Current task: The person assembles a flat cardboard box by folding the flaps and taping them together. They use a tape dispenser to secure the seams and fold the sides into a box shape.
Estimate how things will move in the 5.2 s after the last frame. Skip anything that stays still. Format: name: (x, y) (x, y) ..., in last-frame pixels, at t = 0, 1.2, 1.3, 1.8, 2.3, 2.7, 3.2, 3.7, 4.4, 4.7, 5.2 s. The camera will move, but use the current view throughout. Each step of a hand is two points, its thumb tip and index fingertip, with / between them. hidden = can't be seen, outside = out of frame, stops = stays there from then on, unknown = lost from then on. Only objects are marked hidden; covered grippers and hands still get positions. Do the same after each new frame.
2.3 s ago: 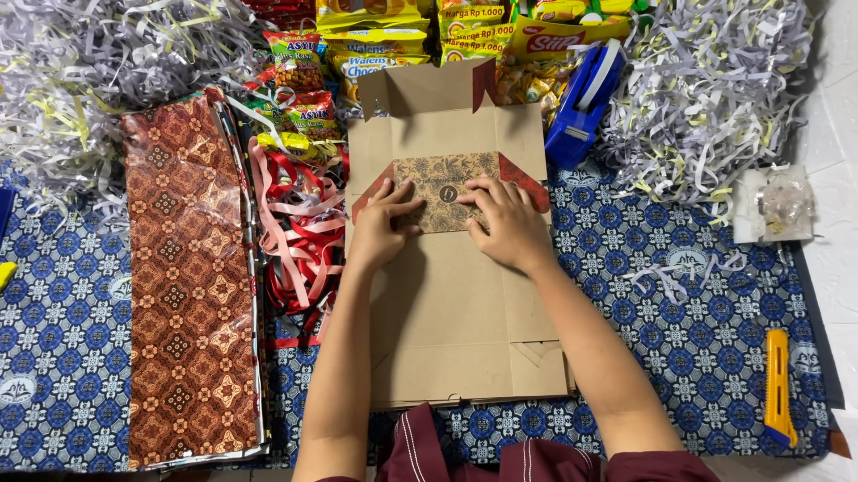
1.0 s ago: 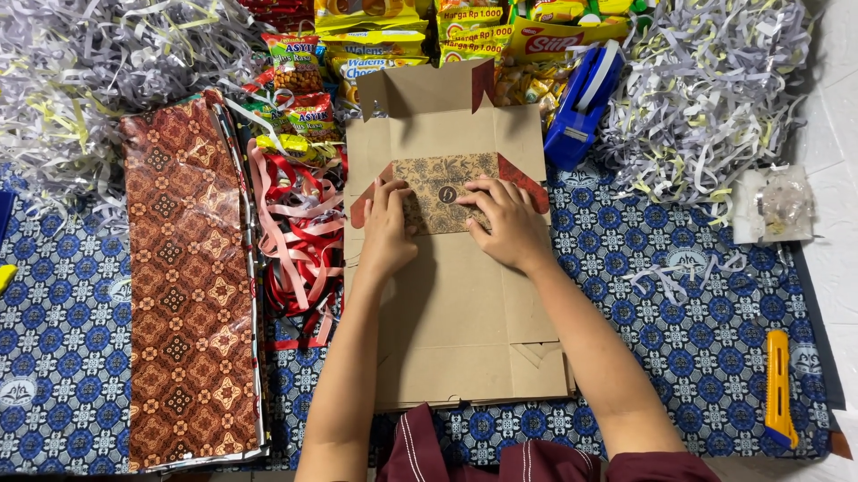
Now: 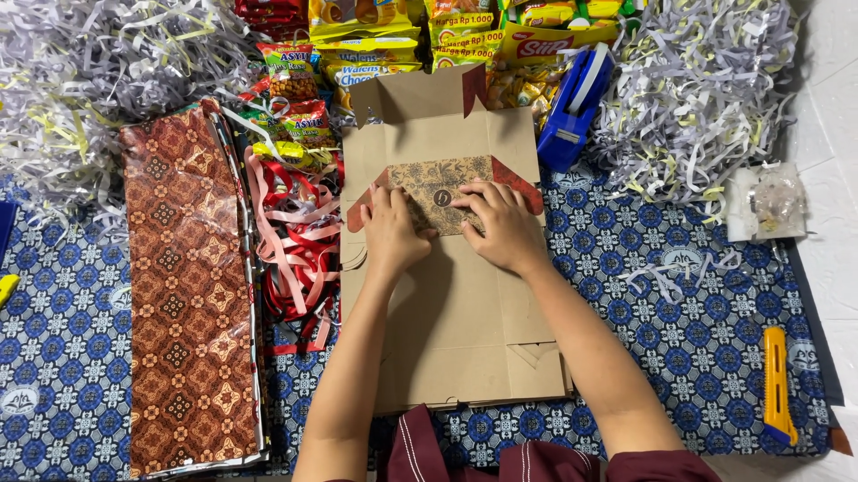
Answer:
left hand: (436, 237)/(405, 201) (443, 235)/(405, 202) (443, 235)/(405, 202) (444, 236)/(406, 202) (444, 235)/(406, 201) (443, 234)/(407, 202) (443, 235)/(405, 202) (424, 233)/(405, 202) (417, 239)/(409, 199) (424, 236)/(409, 204) (445, 235)/(411, 204)

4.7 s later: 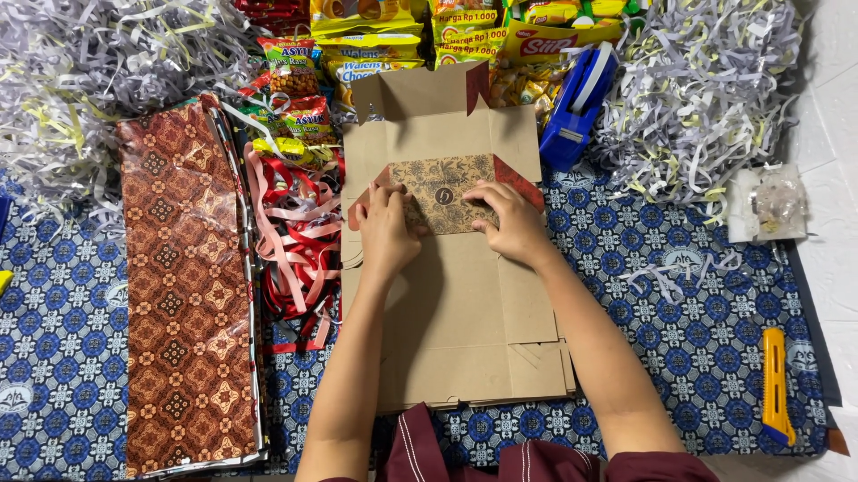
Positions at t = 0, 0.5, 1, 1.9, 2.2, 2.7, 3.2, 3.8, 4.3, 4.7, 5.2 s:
brown cardboard box with patterned exterior: (442, 154) (442, 153) (443, 152) (440, 153) (441, 153) (440, 148) (437, 156) (434, 153) (429, 171) (431, 200) (431, 193)
left hand: (423, 235)/(408, 202) (445, 234)/(410, 202) (457, 234)/(418, 205) (468, 227)/(435, 196) (469, 225)/(442, 199) (449, 207)/(428, 174) (441, 213)/(393, 171) (415, 200)/(370, 165) (345, 182)/(345, 159) (474, 334)/(465, 274) (470, 333)/(479, 293)
right hand: (471, 226)/(466, 200) (471, 224)/(464, 207) (471, 225)/(463, 207) (471, 226)/(462, 210) (476, 220)/(459, 202) (455, 200)/(465, 160) (465, 204)/(479, 167) (472, 199)/(484, 152) (481, 230)/(471, 208) (495, 148)/(506, 107) (499, 131)/(508, 99)

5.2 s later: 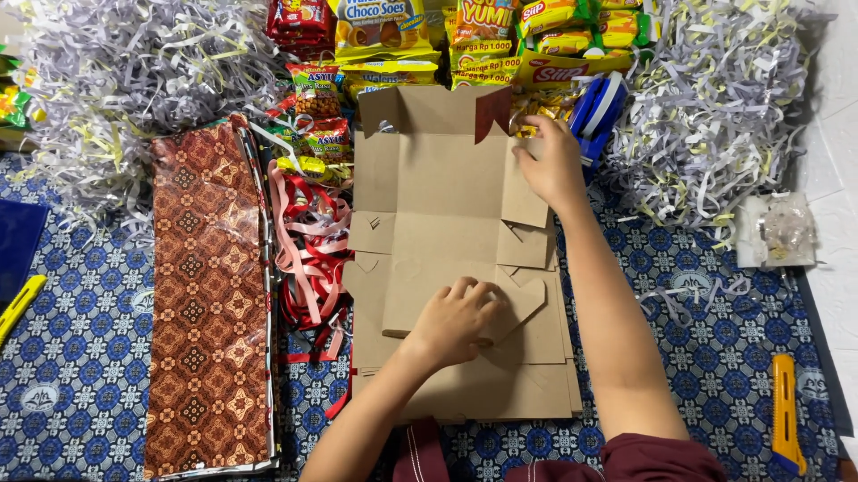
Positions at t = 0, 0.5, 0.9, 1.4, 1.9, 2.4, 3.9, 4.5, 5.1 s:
brown cardboard box with patterned exterior: (449, 208) (459, 191) (460, 203) (447, 186) (443, 190) (445, 181) stops
left hand: (485, 346)/(494, 306) (436, 302)/(440, 308) (392, 224)/(395, 243) (322, 231)/(342, 204) (451, 315)/(471, 238) (453, 266)/(461, 251) (458, 223)/(448, 218) (461, 224)/(451, 219) (485, 240)/(460, 213)
right hand: (516, 150)/(526, 120) (558, 192)/(562, 175) (506, 257)/(542, 212) (485, 248)/(534, 212) (512, 235)/(563, 203) (531, 224)/(535, 220) (521, 225)/(511, 216) (500, 239)/(504, 223) (506, 234)/(501, 216)

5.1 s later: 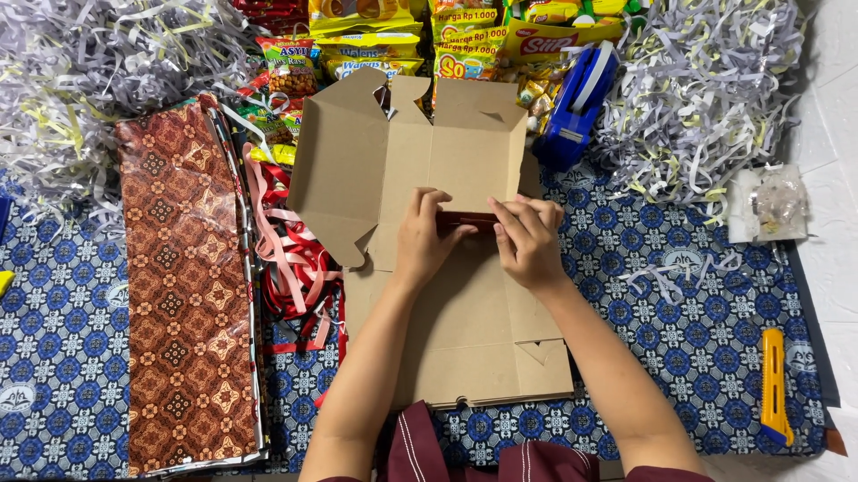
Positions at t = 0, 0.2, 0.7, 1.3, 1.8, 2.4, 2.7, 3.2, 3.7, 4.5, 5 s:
left hand: (472, 228)/(445, 201) (472, 226)/(466, 214) (466, 227)/(462, 227) (434, 216)/(441, 237) (358, 185)/(370, 202) (513, 265)/(493, 222) (468, 251)/(477, 249) (472, 266)/(482, 227) (454, 279)/(485, 282) (437, 291)/(461, 305) (447, 277)/(449, 261)
right hand: (494, 222)/(488, 204) (516, 214)/(504, 185) (493, 117)/(502, 80) (535, 131)/(540, 121) (530, 222)/(535, 181) (528, 221)/(502, 190) (533, 230)/(509, 218) (508, 228)/(505, 223) (508, 220)/(502, 228) (500, 216)/(500, 221) (466, 239)/(473, 232)

